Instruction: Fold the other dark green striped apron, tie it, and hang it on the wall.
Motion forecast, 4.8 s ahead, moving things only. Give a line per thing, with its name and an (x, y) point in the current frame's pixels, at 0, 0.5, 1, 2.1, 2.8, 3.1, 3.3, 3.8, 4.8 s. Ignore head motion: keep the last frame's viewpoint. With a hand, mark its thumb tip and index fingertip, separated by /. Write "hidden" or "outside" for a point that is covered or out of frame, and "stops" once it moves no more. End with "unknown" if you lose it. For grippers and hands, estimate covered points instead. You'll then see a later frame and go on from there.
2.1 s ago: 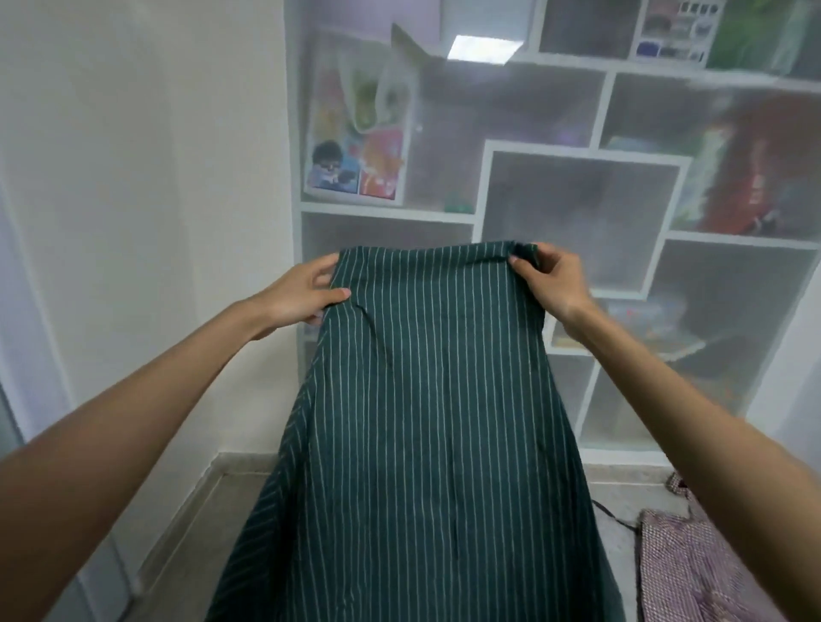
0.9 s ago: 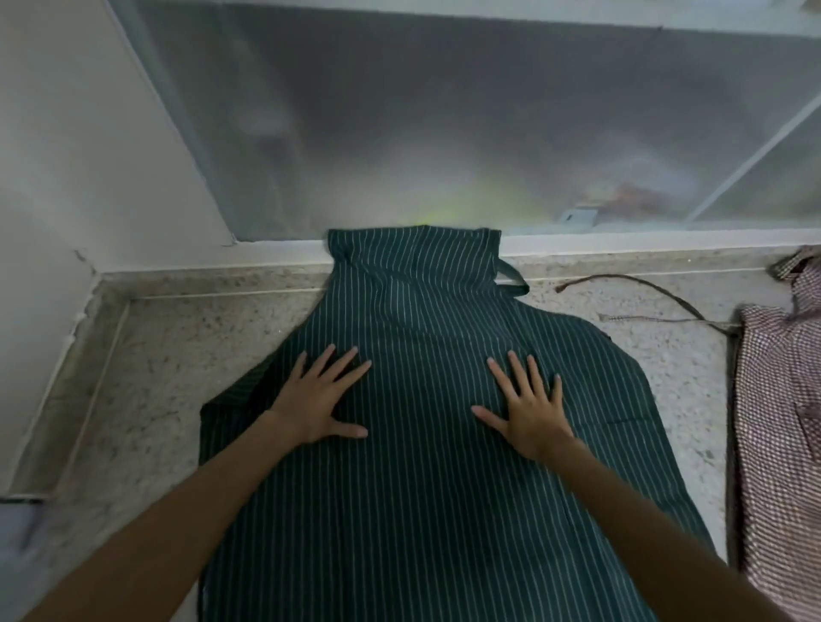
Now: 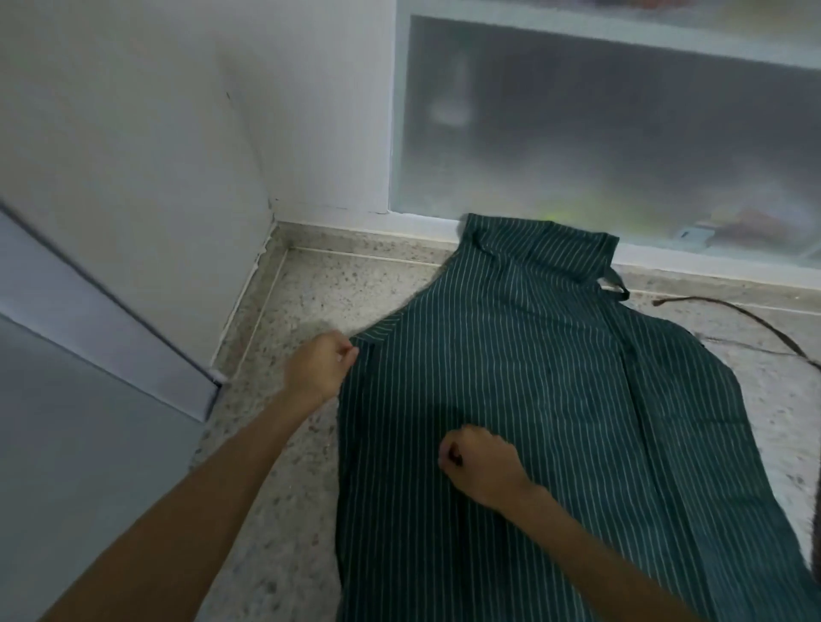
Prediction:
dark green striped apron: (545, 455) (523, 443) (522, 440) (536, 476) (583, 491) (600, 503) (595, 507) (587, 505) (567, 485)
left hand: (359, 347)/(350, 353) (317, 338)/(310, 326) (365, 323)/(358, 294) (524, 292)/(527, 298) (574, 478)/(534, 421) (555, 508)/(557, 428) (517, 490)/(498, 496) (500, 492)/(488, 481) (522, 365)/(529, 337)
right hand: (439, 454)/(438, 446) (375, 460)/(392, 429) (339, 454)/(345, 466) (567, 500)/(560, 483) (674, 588)/(705, 611) (730, 597)/(747, 612) outside outside (655, 398)/(660, 398)

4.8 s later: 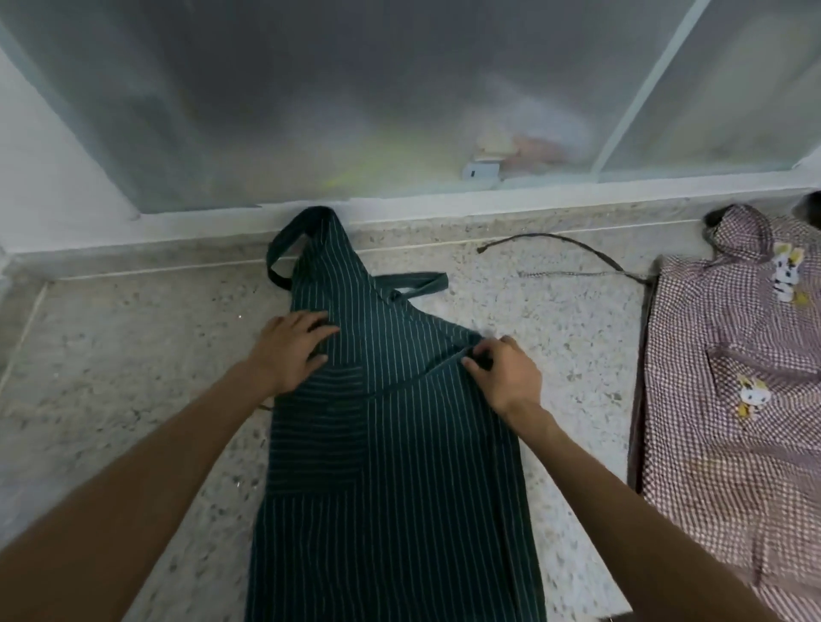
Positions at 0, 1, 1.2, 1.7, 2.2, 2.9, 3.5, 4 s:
dark green striped apron: (391, 468) (398, 468) (381, 477) (377, 444) (377, 431) (382, 411) (377, 405) (376, 401)
left hand: (329, 353)/(338, 319) (344, 381)/(349, 339) (347, 321)/(308, 349) (337, 286)/(337, 281) (336, 279)/(325, 275) (340, 238)/(345, 235) (354, 272)/(341, 279) (341, 255)/(320, 254)
right hand: (468, 352)/(478, 349) (498, 412)/(479, 399) (473, 381)/(465, 379) (431, 301)/(429, 300) (451, 274)/(451, 268) (412, 264)/(410, 252) (379, 272)/(392, 296) (392, 282)/(403, 294)

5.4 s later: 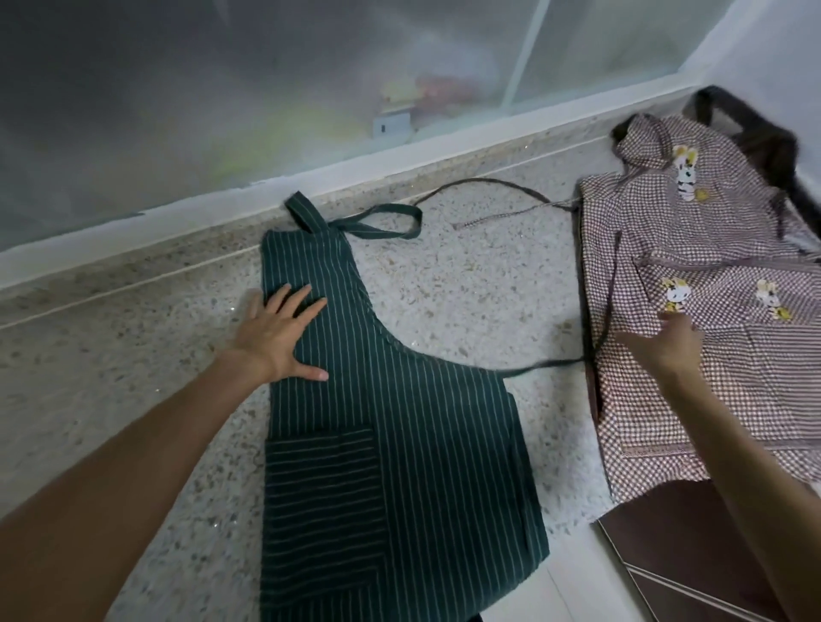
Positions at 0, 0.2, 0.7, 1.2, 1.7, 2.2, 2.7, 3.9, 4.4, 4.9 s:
dark green striped apron: (391, 462) (393, 460) (397, 415) (358, 383) (360, 362) (374, 391) (379, 401) (368, 448) (375, 448) (358, 523)
left hand: (330, 376)/(323, 293) (330, 377)/(319, 299) (274, 277)/(245, 280) (271, 245)/(247, 272) (250, 179)/(244, 171) (274, 400)/(295, 383) (293, 322)/(277, 316) (301, 380)/(286, 363) (305, 382)/(310, 376) (265, 534)/(260, 477)
right hand: (615, 335)/(651, 321) (487, 384)/(487, 364) (432, 344)/(413, 308) (353, 370)/(337, 343) (337, 311)/(351, 253) (383, 289)/(380, 322) (390, 288)/(385, 292) outside/(421, 614) (357, 359)/(372, 380) (360, 521)/(358, 534)

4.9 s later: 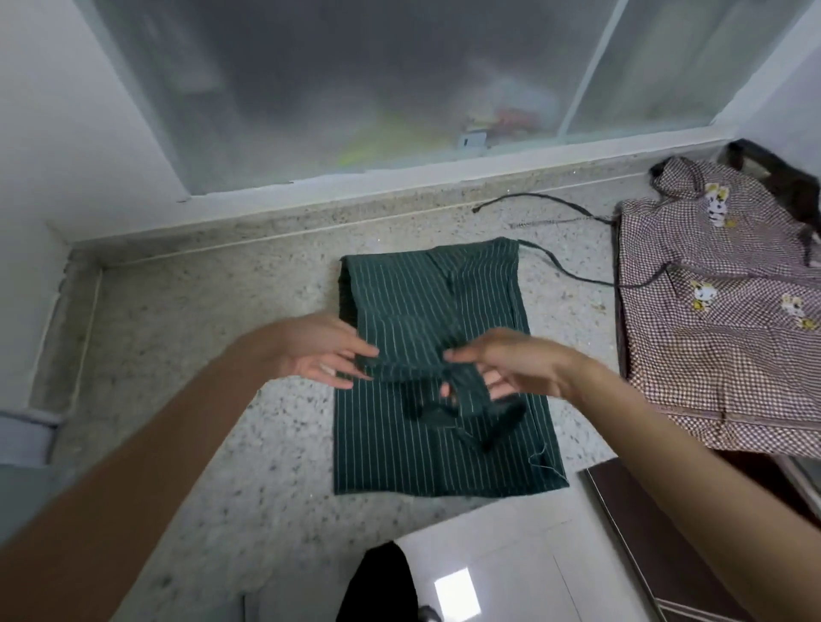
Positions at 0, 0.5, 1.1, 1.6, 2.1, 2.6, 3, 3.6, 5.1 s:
dark green striped apron: (439, 369) (442, 392) (439, 403) (431, 391) (429, 333) (422, 320) (430, 310) (431, 318) (435, 305)
left hand: (379, 359)/(369, 341) (345, 457)/(332, 451) (367, 442)/(342, 390) (386, 334)/(376, 293) (377, 270)/(366, 256) (409, 271)/(403, 228) (414, 297)/(419, 248) (392, 260)/(375, 265) (340, 269)/(350, 254)
right hand: (444, 359)/(438, 377) (399, 516)/(420, 535) (496, 587)/(485, 557) (427, 334)/(447, 300) (403, 260)/(400, 241) (475, 244)/(478, 240) (533, 202)/(540, 201) (614, 231)/(657, 219) (545, 257)/(537, 250)

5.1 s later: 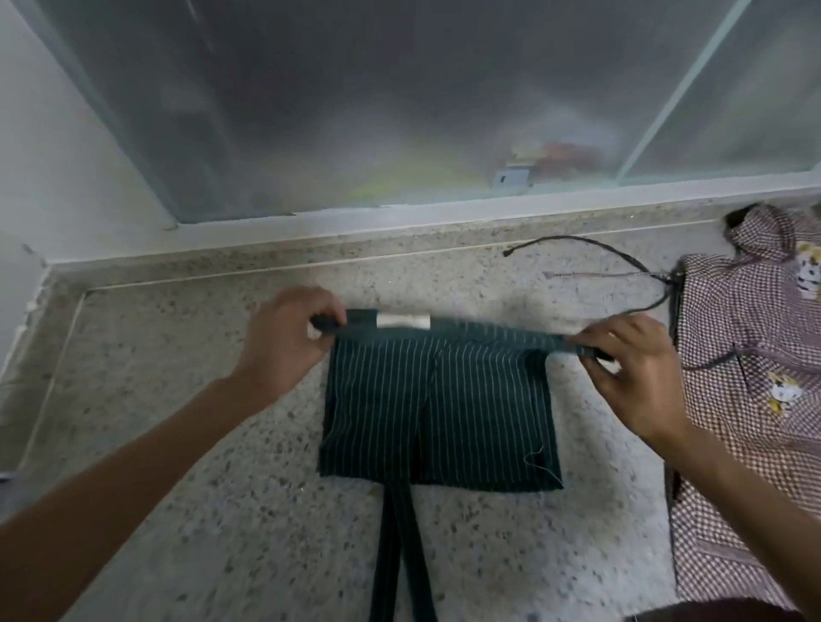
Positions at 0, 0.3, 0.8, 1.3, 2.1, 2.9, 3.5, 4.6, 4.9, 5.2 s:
dark green striped apron: (439, 398) (440, 423) (451, 445) (436, 427) (410, 387) (429, 367) (461, 376) (462, 386) (464, 409) (456, 422)
left hand: (329, 339)/(340, 326) (322, 465)/(339, 458) (348, 505)/(361, 497) (369, 419)/(358, 379) (301, 345)/(292, 328) (393, 281)/(382, 292) (442, 417)/(436, 343) (422, 381)/(424, 351) (414, 376)/(424, 385) (388, 413)/(425, 405)
right hand: (586, 349)/(577, 337) (551, 505)/(533, 475) (573, 517)/(563, 496) (434, 417)/(437, 373) (300, 412)/(333, 418) (392, 371)/(382, 375) (497, 368)/(502, 343) (499, 370)/(494, 337) (525, 394)/(506, 395) (508, 432)/(495, 425)

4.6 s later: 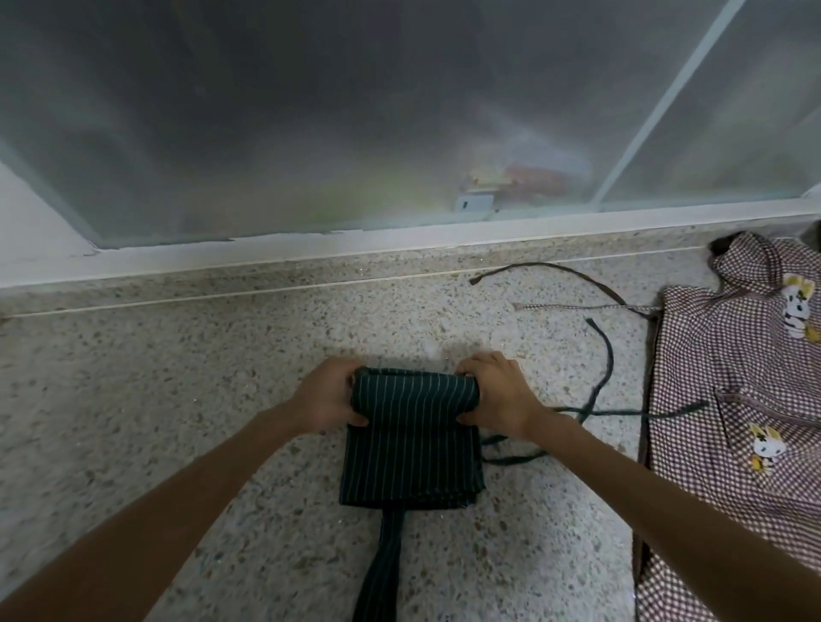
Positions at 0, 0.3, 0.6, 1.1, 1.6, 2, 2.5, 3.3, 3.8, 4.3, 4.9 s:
dark green striped apron: (413, 436) (410, 467) (401, 480) (382, 495) (384, 503) (399, 464) (395, 451) (393, 503) (376, 502) (390, 377) (401, 547)
left hand: (369, 430)/(373, 394) (356, 428)/(367, 438) (329, 464)/(368, 459) (307, 563)/(368, 542) (335, 541)/(363, 490) (379, 440)/(354, 469) (378, 429)/(352, 440) (382, 491)/(380, 463) (370, 499)/(365, 463) (367, 371)/(356, 379) (353, 504)/(397, 479)
right hand: (455, 418)/(451, 379) (479, 450)/(459, 450) (454, 500)/(444, 485) (427, 502)/(394, 481) (383, 615)/(397, 516) (428, 470)/(425, 481) (412, 435)/(432, 406) (422, 412)/(406, 383) (401, 428)/(432, 440) (425, 477)/(436, 518) (452, 537)/(429, 516)

